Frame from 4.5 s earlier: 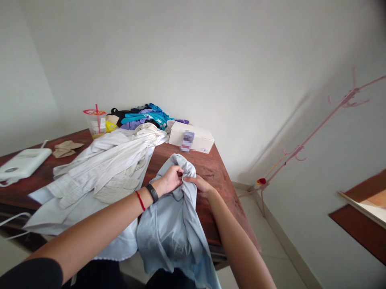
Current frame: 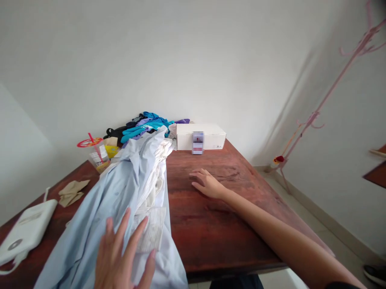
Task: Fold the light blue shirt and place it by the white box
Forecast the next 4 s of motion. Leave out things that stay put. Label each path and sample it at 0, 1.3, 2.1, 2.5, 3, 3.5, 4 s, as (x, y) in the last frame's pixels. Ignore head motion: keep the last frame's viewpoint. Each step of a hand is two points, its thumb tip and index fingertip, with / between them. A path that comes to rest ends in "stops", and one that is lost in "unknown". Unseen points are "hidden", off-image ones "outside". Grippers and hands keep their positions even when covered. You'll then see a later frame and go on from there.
left hand: (147, 248)/(145, 219) (197, 185)/(198, 170) (200, 186)/(201, 172) (198, 180)/(191, 167) (199, 183)/(195, 170) (201, 186)/(196, 171) (199, 186)/(200, 172)
right hand: (194, 184)/(189, 176) (188, 196)/(183, 177) (186, 203)/(177, 190) (193, 196)/(186, 175) (188, 214)/(183, 182) stops

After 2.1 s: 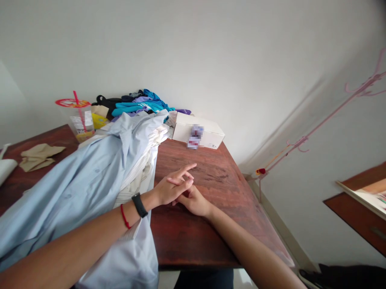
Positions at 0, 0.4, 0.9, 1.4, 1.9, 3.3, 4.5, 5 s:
left hand: (192, 181)/(195, 166) (191, 174)/(185, 159) (190, 177)/(188, 163) (192, 180)/(190, 164) (190, 180)/(193, 166) (190, 178)/(190, 172) (189, 177)/(188, 175) (188, 177)/(188, 177)
right hand: (173, 195)/(167, 179) (182, 189)/(180, 166) (172, 206)/(175, 172) (170, 203)/(175, 171) (169, 205)/(175, 174) (168, 207)/(175, 173) (171, 204)/(175, 172) (171, 204)/(175, 173)

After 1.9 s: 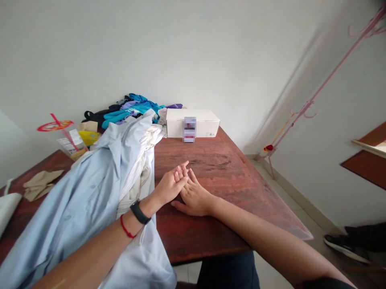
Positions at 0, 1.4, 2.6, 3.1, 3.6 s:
left hand: (188, 176)/(189, 161) (187, 174)/(188, 168) (186, 173)/(187, 171) (185, 173)/(187, 173) (154, 170)/(149, 159)
right hand: (173, 205)/(172, 173) (171, 207)/(172, 172) (174, 203)/(170, 171) (174, 203)/(171, 172) (183, 184)/(175, 173)

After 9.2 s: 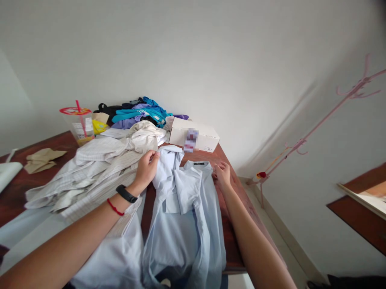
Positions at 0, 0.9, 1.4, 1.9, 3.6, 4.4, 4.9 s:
light blue shirt: (184, 221) (181, 221) (171, 255) (182, 240) (193, 228) (190, 222) (195, 220)
left hand: (160, 153)/(159, 160) (146, 146)/(146, 152) (79, 111)/(90, 136) (96, 133)/(92, 141) (176, 197)/(180, 188) (181, 172)/(175, 164) (171, 184)/(167, 181)
right hand: (215, 162)/(216, 159) (183, 191)/(184, 192) (207, 185)/(212, 192) (270, 218)/(272, 220) unknown

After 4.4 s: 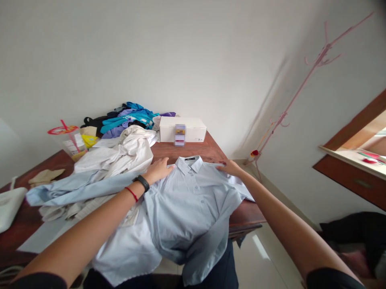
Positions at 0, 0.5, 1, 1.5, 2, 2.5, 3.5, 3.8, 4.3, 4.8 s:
light blue shirt: (190, 205) (193, 201) (191, 190) (189, 200) (190, 199) (190, 202) stops
left hand: (174, 166)/(168, 160) (167, 177)/(163, 176) (162, 154)/(157, 150) (191, 168)/(188, 158) (192, 168)/(190, 159) (195, 174)/(194, 164) stops
right hand: (216, 167)/(217, 164) (222, 163)/(223, 164) (230, 148)/(230, 148) (197, 162)/(198, 154) (193, 165)/(194, 158) (194, 166)/(194, 159) stops

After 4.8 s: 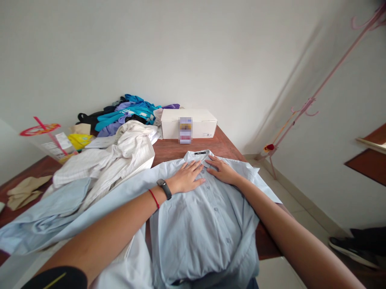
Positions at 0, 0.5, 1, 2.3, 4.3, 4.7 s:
light blue shirt: (201, 218) (201, 218) (201, 212) (217, 229) (206, 233) (210, 237)
right hand: (207, 170)/(204, 161) (207, 170)/(204, 161) (220, 250)/(220, 245) (300, 263)/(314, 273) (224, 216)/(219, 199) (229, 212)/(225, 202)

